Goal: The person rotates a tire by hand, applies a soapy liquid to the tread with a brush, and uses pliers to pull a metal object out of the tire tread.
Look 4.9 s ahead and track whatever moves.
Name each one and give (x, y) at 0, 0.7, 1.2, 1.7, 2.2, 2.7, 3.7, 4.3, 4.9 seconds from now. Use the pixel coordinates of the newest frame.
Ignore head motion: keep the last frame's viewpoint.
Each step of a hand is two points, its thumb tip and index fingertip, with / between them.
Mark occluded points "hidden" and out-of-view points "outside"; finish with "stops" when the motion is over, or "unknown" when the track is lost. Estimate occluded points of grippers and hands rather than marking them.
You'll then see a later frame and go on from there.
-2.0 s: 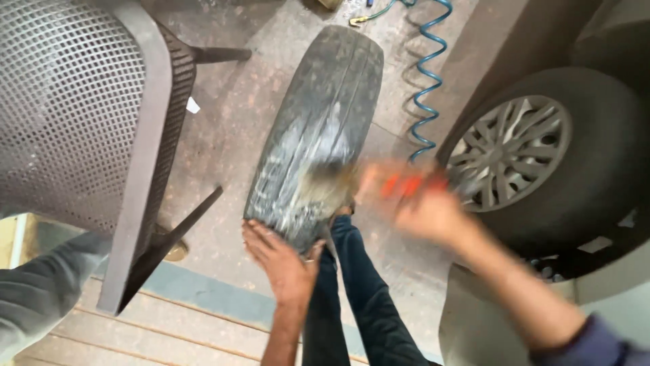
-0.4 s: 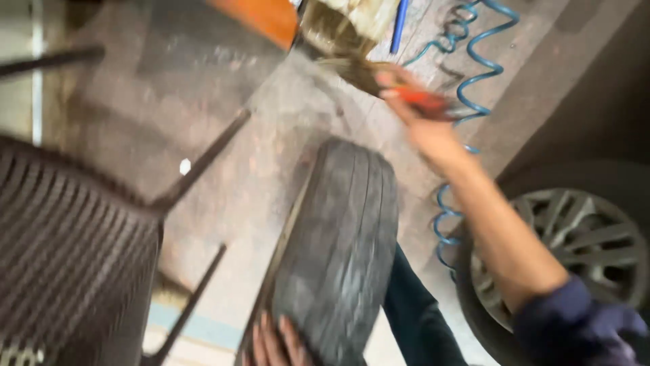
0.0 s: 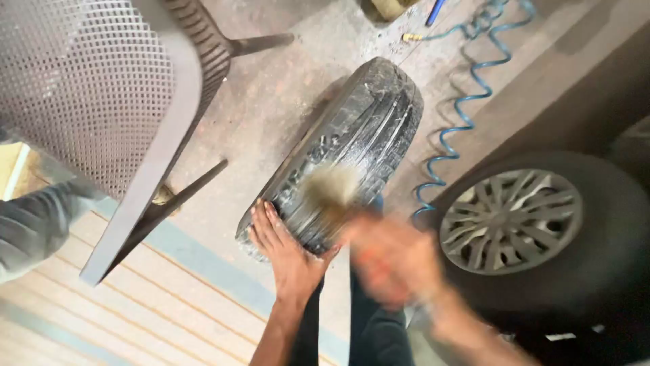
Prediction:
loose black car tire: (333, 158) (552, 241) (580, 222) (289, 205) (287, 196) (301, 209) (328, 198) (310, 204) (310, 221)
paintbrush with orange handle: (357, 236) hidden hidden (435, 179) (413, 180) (371, 255) (367, 167) (364, 220) (411, 143)
left hand: (334, 239)/(263, 207) (585, 310)/(604, 204) (629, 308)/outside (285, 283)/(211, 233) (287, 270)/(220, 214) (315, 268)/(246, 217) (348, 265)/(272, 223) (309, 297)/(237, 252) (303, 318)/(241, 278)
right hand: (369, 240)/(366, 224) (374, 275)/(367, 253) (384, 290)/(386, 265) (412, 188)/(429, 171) (399, 192)/(417, 170) (358, 259)/(359, 240) (355, 174)/(354, 158) (360, 213)/(358, 202) (400, 145)/(408, 146)

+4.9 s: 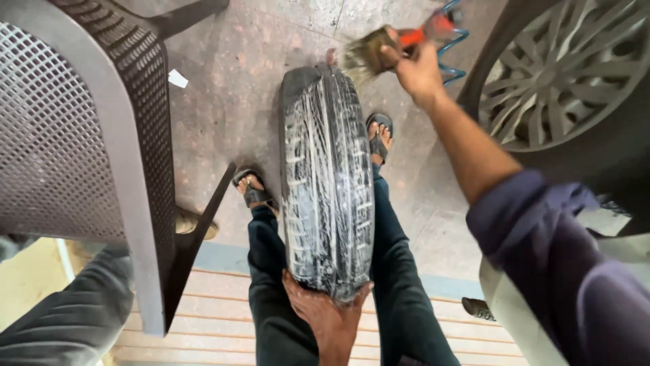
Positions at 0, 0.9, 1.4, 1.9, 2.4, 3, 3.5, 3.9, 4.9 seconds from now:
loose black car tire: (327, 183) (351, 166) (349, 73) (355, 59) (356, 87) (340, 119) (348, 135) (350, 139) (348, 171)
paintbrush with orange handle: (398, 44) (426, 183) (427, 118) (443, 159) (422, 60) outside (458, 64) (406, 224) (417, 31)
left hand: (366, 281)/(285, 272) (298, 185)/(327, 181) (358, 164)/(288, 134) (391, 166)/(298, 127) (387, 206)/(305, 168) (362, 242)/(288, 206) (390, 242)/(300, 223) (387, 248)/(301, 223) (376, 279)/(299, 251)
right hand: (387, 53)/(397, 49) (412, 166)/(399, 161) (421, 99)/(420, 92) (436, 167)/(420, 126) unknown

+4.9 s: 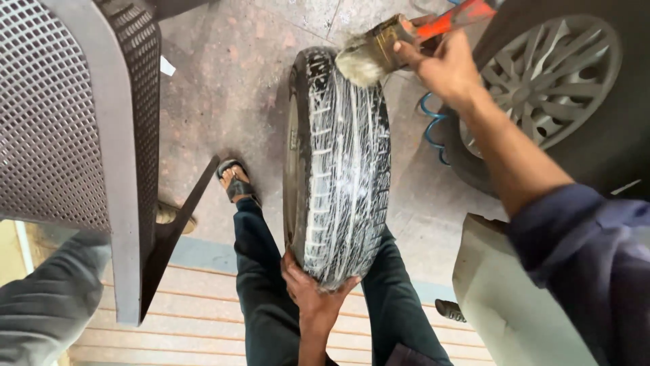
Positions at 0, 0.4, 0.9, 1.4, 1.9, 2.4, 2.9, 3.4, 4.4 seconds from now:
loose black car tire: (337, 168) (340, 167) (334, 180) (324, 177) (344, 178) (381, 115) (367, 56) (386, 71) (364, 103)
paintbrush with orange handle: (411, 37) (412, 275) (356, 127) (412, 67) (402, 154) (451, 155) (577, 33) (433, 230) outside
left hand: (360, 274)/(284, 244) (354, 251)/(293, 207) (354, 271)/(296, 220) (338, 273)/(289, 218) (297, 131)/(324, 143) (329, 138)/(352, 140) (310, 96)/(332, 100) (151, 185)/(174, 195) (180, 199)/(154, 202)
right hand: (394, 59)/(398, 44) (408, 277)/(389, 247) (357, 134)/(342, 126) (400, 85)/(405, 69) (389, 139)/(378, 137) (442, 136)/(428, 135) (565, 34)/(562, 25) (457, 208)/(460, 194) outside

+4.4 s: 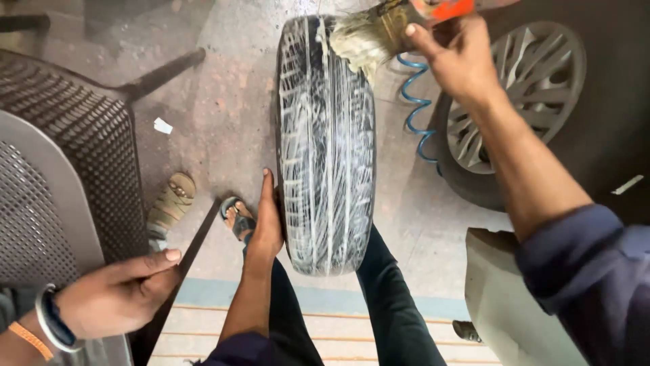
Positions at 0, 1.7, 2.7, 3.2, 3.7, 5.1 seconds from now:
loose black car tire: (326, 144) (332, 185) (331, 206) (334, 193) (335, 182) (322, 157)
paintbrush with orange handle: (411, 18) (388, 266) (431, 314) outside hidden hidden
left hand: (161, 261)/(134, 268) (165, 250)/(155, 249) (176, 256)/(152, 265) unknown
right hand: (411, 40)/(416, 31) (397, 256)/(384, 241) (421, 310)/(412, 297) outside unknown

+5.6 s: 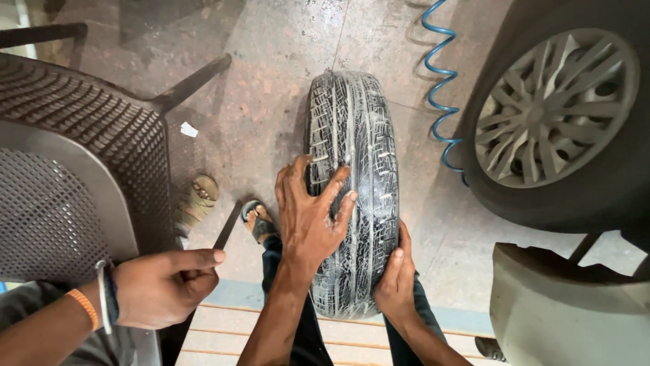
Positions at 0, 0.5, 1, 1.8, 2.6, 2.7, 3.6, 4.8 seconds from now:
loose black car tire: (351, 195) (350, 201) (358, 226) (362, 224) (353, 147) (357, 148) (359, 198) (365, 201)
left hand: (228, 262)/(212, 267) (215, 260)/(188, 275) (294, 260)/(288, 257) (313, 226)/(337, 224) (298, 193)/(323, 187) (296, 185)/(319, 182) (310, 191)/(342, 188) (321, 177)/(356, 174)
right hand: (399, 245)/(392, 218) (399, 253)/(395, 224) (412, 272)/(392, 259) (405, 226)/(374, 232) (412, 179)/(378, 180) (420, 153)/(378, 158) (420, 215)/(386, 217) (417, 182)/(378, 187)

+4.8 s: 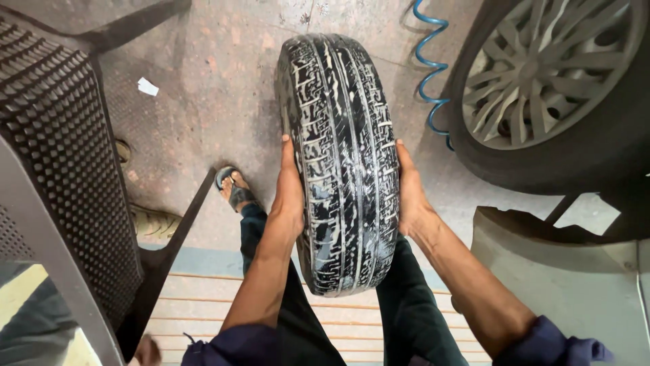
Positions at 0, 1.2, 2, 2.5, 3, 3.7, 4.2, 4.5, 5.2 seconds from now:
loose black car tire: (339, 165) (336, 83) (330, 142) (327, 154) (325, 151) (344, 109) (342, 103) (345, 122) (338, 143)
left hand: (289, 138)/(329, 135) (259, 90)/(300, 95) (270, 162)/(307, 160) (265, 137)/(305, 137) (264, 125)/(307, 128) (276, 138)/(303, 134) (268, 145)/(294, 140) (283, 157)/(289, 145) (326, 177)/(286, 133)
right hand: (397, 142)/(354, 149) (400, 147)/(364, 142) (380, 130)/(367, 116) (393, 159)/(350, 159) (384, 134)/(340, 141) (410, 136)/(366, 124) (399, 155)/(358, 148) (396, 175)/(362, 163) (388, 206)/(380, 177)

